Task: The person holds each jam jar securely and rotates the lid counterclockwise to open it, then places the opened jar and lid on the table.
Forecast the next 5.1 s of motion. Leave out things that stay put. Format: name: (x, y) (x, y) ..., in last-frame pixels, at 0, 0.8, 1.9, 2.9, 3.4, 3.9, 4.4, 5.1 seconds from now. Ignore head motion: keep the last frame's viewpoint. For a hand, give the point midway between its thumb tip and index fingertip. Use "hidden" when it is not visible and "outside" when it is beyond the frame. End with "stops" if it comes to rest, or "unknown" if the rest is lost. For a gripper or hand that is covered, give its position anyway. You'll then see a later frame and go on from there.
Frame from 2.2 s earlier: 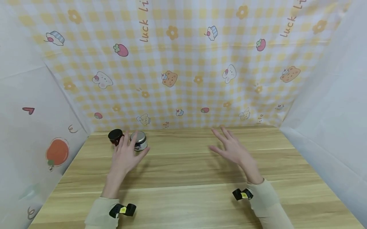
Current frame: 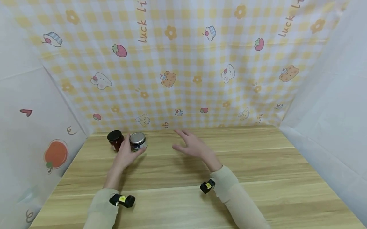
glass jam jar with white and blue label: (139, 144) (139, 144) (140, 146) (140, 146) (143, 145) (149, 145) (154, 144) (163, 145)
silver metal jar lid: (137, 137) (137, 138) (138, 140) (141, 139) (145, 139) (152, 140) (158, 139) (167, 139)
left hand: (133, 141) (134, 140) (137, 143) (139, 142) (143, 144) (150, 144) (156, 144) (166, 144)

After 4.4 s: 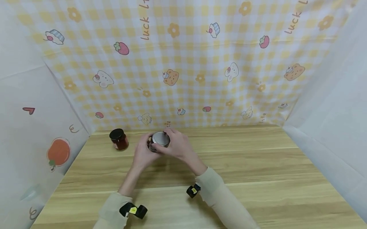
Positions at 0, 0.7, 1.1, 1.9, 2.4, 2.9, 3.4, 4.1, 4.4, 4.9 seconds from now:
glass jam jar with white and blue label: (157, 144) (165, 144) (170, 144) (186, 144) (191, 144) (191, 146) (193, 147) (194, 150) (194, 153) (194, 160)
silver metal jar lid: (161, 139) (169, 138) (174, 138) (190, 138) (196, 139) (196, 141) (197, 142) (198, 145) (198, 147) (196, 153)
left hand: (158, 144) (168, 144) (173, 143) (189, 144) (195, 146) (195, 145) (196, 147) (199, 152) (198, 156) (196, 163)
right hand: (155, 140) (165, 141) (170, 140) (185, 140) (192, 141) (191, 142) (192, 144) (193, 147) (193, 150) (191, 155)

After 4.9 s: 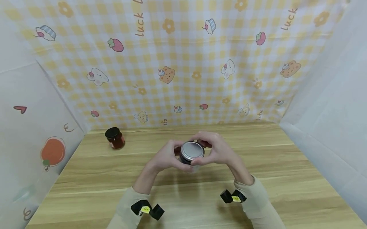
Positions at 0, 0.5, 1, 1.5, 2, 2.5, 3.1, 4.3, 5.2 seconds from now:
glass jam jar with white and blue label: (190, 158) (190, 167) (190, 167) (190, 161) (189, 150) (187, 146) (186, 146) (187, 151) (190, 162)
silver metal jar lid: (192, 151) (191, 156) (191, 156) (190, 150) (192, 142) (193, 138) (194, 140) (194, 145) (193, 152)
left hand: (192, 161) (190, 169) (190, 168) (191, 161) (193, 151) (191, 145) (189, 145) (193, 152) (193, 163)
right hand: (188, 154) (187, 159) (188, 159) (190, 147) (192, 137) (191, 137) (188, 141) (188, 148) (188, 154)

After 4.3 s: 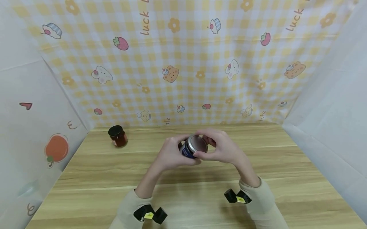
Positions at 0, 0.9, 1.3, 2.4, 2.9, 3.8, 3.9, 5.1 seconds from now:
glass jam jar with white and blue label: (190, 150) (193, 161) (194, 162) (194, 152) (195, 147) (204, 145) (206, 145) (213, 142)
silver metal jar lid: (198, 144) (197, 151) (199, 150) (209, 135) (216, 129) (228, 126) (229, 126) (240, 128)
left hand: (197, 151) (197, 163) (197, 162) (197, 153) (199, 149) (207, 147) (209, 147) (217, 143)
right hand: (192, 147) (192, 153) (193, 151) (206, 137) (213, 132) (225, 126) (227, 125) (239, 127)

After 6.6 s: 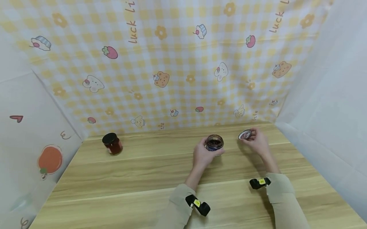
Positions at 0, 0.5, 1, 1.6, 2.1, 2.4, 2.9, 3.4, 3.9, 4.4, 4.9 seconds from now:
glass jam jar with white and blue label: (214, 144) (217, 144) (218, 144) (221, 143) (223, 140) (225, 138) (229, 137) stops
left hand: (216, 144) (219, 143) (222, 145) (224, 145) (225, 142) (226, 141) (229, 142) (229, 142) stops
right hand: (245, 135) (244, 136) (243, 136) (243, 136) (245, 139) (245, 140) (247, 140) (248, 141) stops

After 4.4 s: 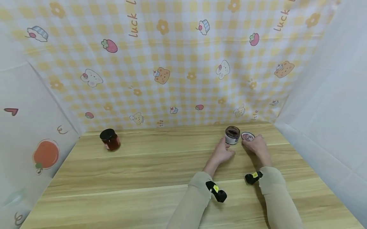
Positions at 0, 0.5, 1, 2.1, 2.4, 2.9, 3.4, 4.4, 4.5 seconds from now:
left hand: (229, 145) (229, 144) (229, 141) (213, 138) (208, 137) (197, 137) (187, 137) (169, 138) (167, 138)
right hand: (250, 142) (250, 143) (250, 132) (231, 125) (223, 126) (214, 127) (205, 129) (190, 132) (188, 132)

